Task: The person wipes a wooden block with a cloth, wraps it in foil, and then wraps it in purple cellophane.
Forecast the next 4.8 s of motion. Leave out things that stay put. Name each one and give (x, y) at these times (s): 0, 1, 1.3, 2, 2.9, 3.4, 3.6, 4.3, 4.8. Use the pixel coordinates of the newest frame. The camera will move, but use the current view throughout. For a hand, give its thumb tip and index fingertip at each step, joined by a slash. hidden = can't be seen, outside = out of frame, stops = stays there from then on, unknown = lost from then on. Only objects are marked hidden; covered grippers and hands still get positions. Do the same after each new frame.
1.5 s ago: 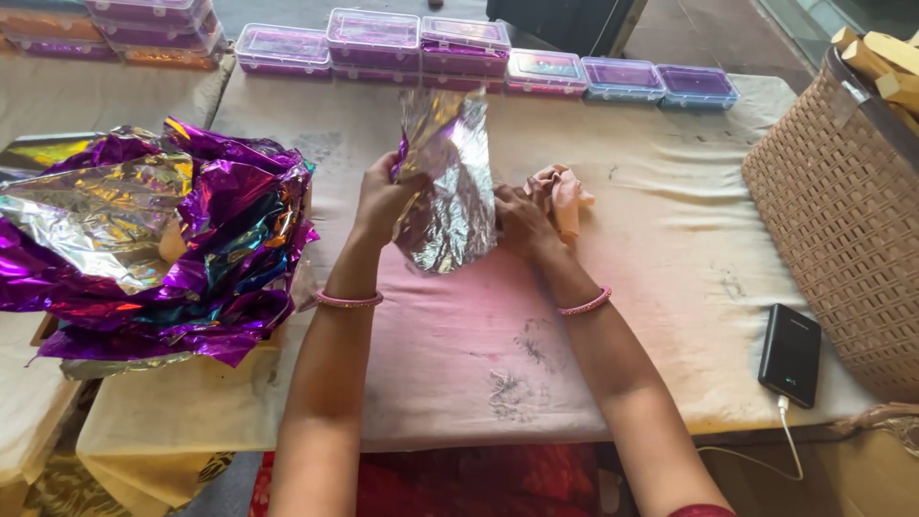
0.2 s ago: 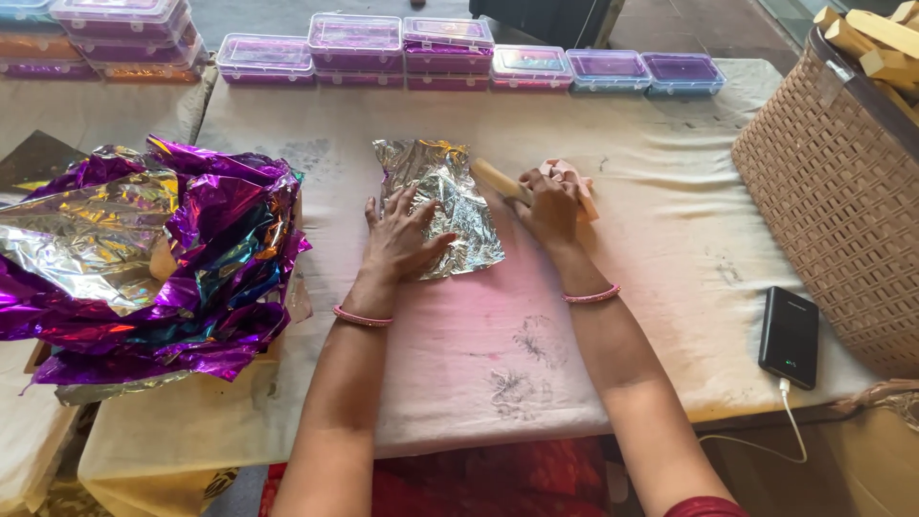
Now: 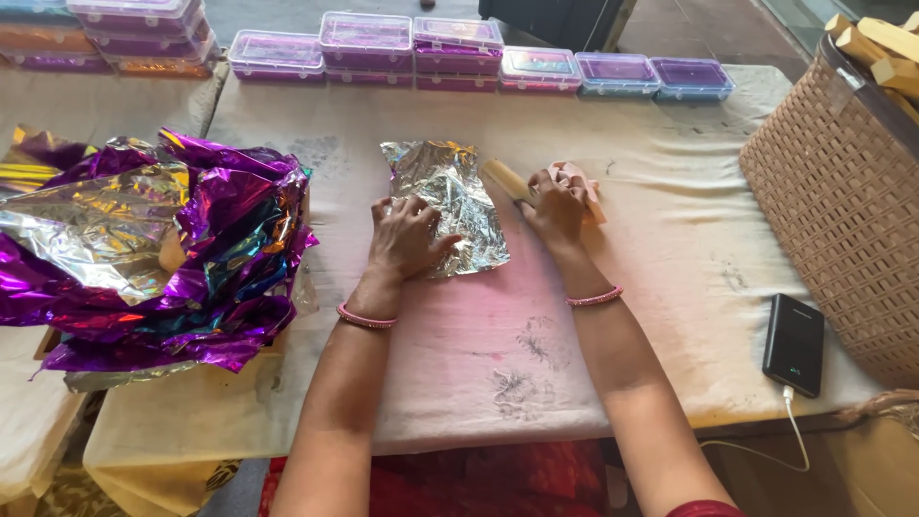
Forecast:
purple and silver foil sheet: (445, 205) (447, 214) (441, 216) (437, 214) (438, 207) (442, 225) (426, 218) (418, 222) (432, 208)
bunch of wooden sticks: (511, 184) (463, 215) (451, 210) (444, 235) (440, 232) stops
left hand: (460, 239)/(437, 220) (450, 244)/(440, 221) (430, 208)/(424, 213) (449, 237)/(435, 219) (437, 237)/(433, 214) (438, 244)/(428, 214) (417, 208)/(411, 200) (422, 235)/(418, 217) (419, 238)/(420, 218)
right hand: (516, 203)/(531, 184) (475, 210)/(475, 190) (475, 210)/(479, 192) (458, 245)/(456, 214) (458, 239)/(456, 215) (463, 239)/(454, 208) (459, 235)/(456, 209) (469, 239)/(467, 224) (454, 250)/(450, 208)

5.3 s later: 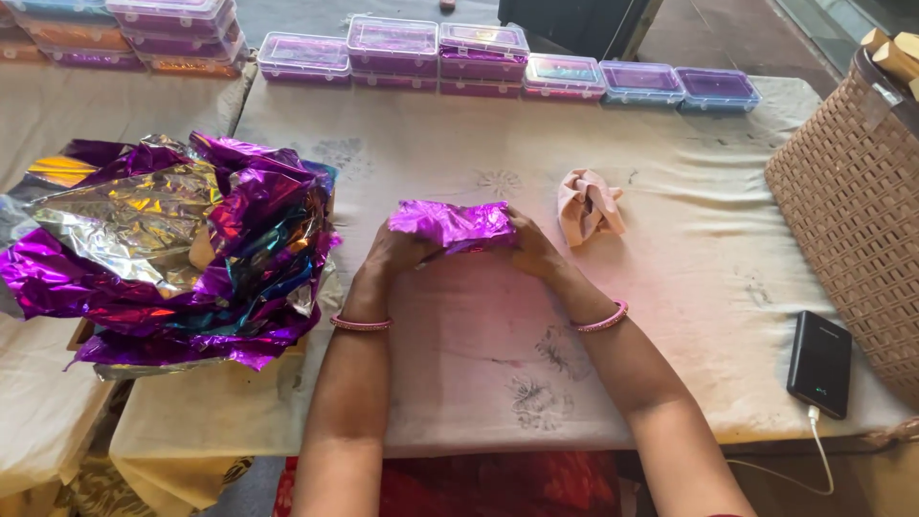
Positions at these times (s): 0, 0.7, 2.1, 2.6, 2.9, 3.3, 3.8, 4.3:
purple and silver foil sheet: (452, 225) (457, 229) (447, 199) (447, 210) (454, 212) (450, 206) (453, 203) (455, 199)
left hand: (440, 239)/(433, 235) (451, 233)/(453, 220) (442, 228)/(440, 219) (442, 231)/(436, 212) (442, 230)/(435, 210) (445, 234)/(430, 201) (442, 207)/(422, 204) (466, 265)/(467, 237)
right hand: (488, 249)/(483, 224) (487, 232)/(485, 221) (463, 254)/(463, 234) (468, 258)/(464, 237) (467, 256)/(455, 231) (470, 261)/(458, 235) (471, 265)/(462, 238) (470, 260)/(477, 227)

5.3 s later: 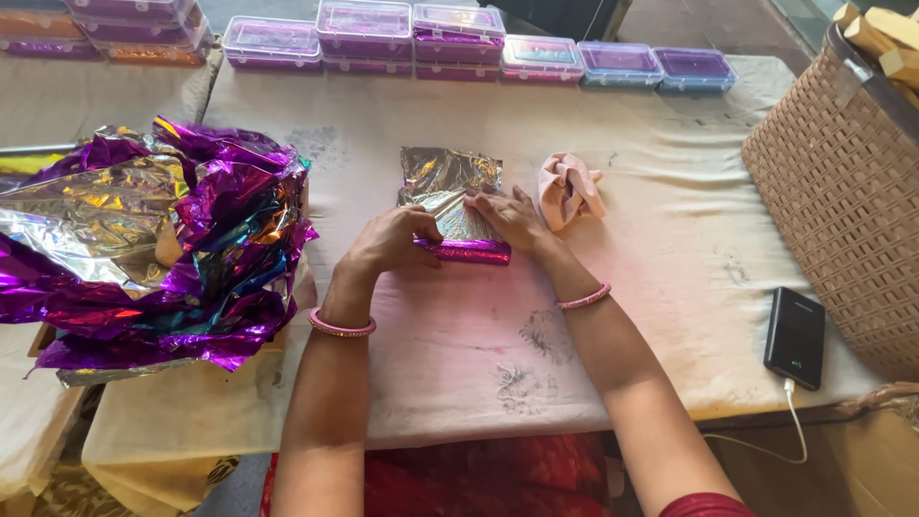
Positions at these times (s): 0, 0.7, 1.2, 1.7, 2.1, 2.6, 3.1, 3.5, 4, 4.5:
purple and silver foil sheet: (455, 205) (452, 204) (441, 199) (438, 197) (443, 201) (441, 202) (440, 207) (443, 210) (442, 216) (448, 220)
left hand: (438, 265)/(437, 239) (437, 257)/(437, 231) (435, 263)/(431, 224) (440, 261)/(428, 229) (450, 255)/(436, 212) (444, 242)/(435, 225) (442, 232)/(440, 205) (439, 227)/(431, 210) (429, 209)/(418, 214) (445, 234)/(424, 214)
right hand: (478, 200)/(466, 200) (473, 239)/(474, 230) (466, 240)/(462, 230) (459, 235)/(452, 217) (462, 241)/(455, 224) (455, 248)/(455, 219) (461, 241)/(456, 221) (460, 241)/(459, 214) (459, 244)/(458, 215) (464, 238)/(471, 220)

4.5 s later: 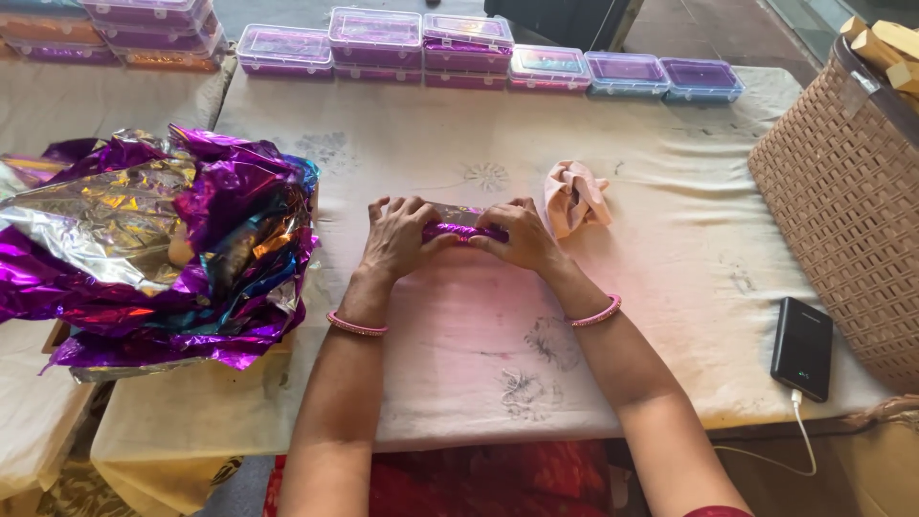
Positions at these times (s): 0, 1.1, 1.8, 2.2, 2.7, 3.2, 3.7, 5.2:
right hand: (473, 243)/(480, 225) (478, 240)/(475, 219) (475, 245)/(478, 219) (478, 234)/(478, 216) (478, 236)/(474, 219) (476, 237)/(473, 222) (480, 235)/(472, 221) (468, 241)/(460, 222)

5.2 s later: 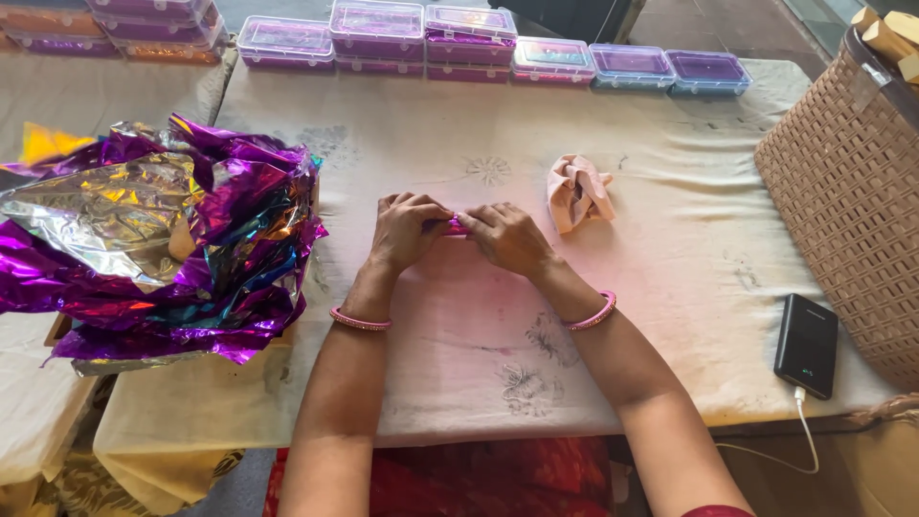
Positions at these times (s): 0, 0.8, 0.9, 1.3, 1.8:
purple and silver foil sheet: (457, 224) (456, 218) (456, 218) (462, 220) (481, 220)
left hand: (452, 223)/(448, 216) (451, 232)/(447, 208) (448, 229)/(436, 211) (468, 228)/(462, 195) (466, 224)/(465, 219)
right hand: (469, 236)/(461, 217) (477, 229)/(467, 211) (480, 227)/(471, 210) (485, 229)/(470, 213) (519, 203)/(528, 200)

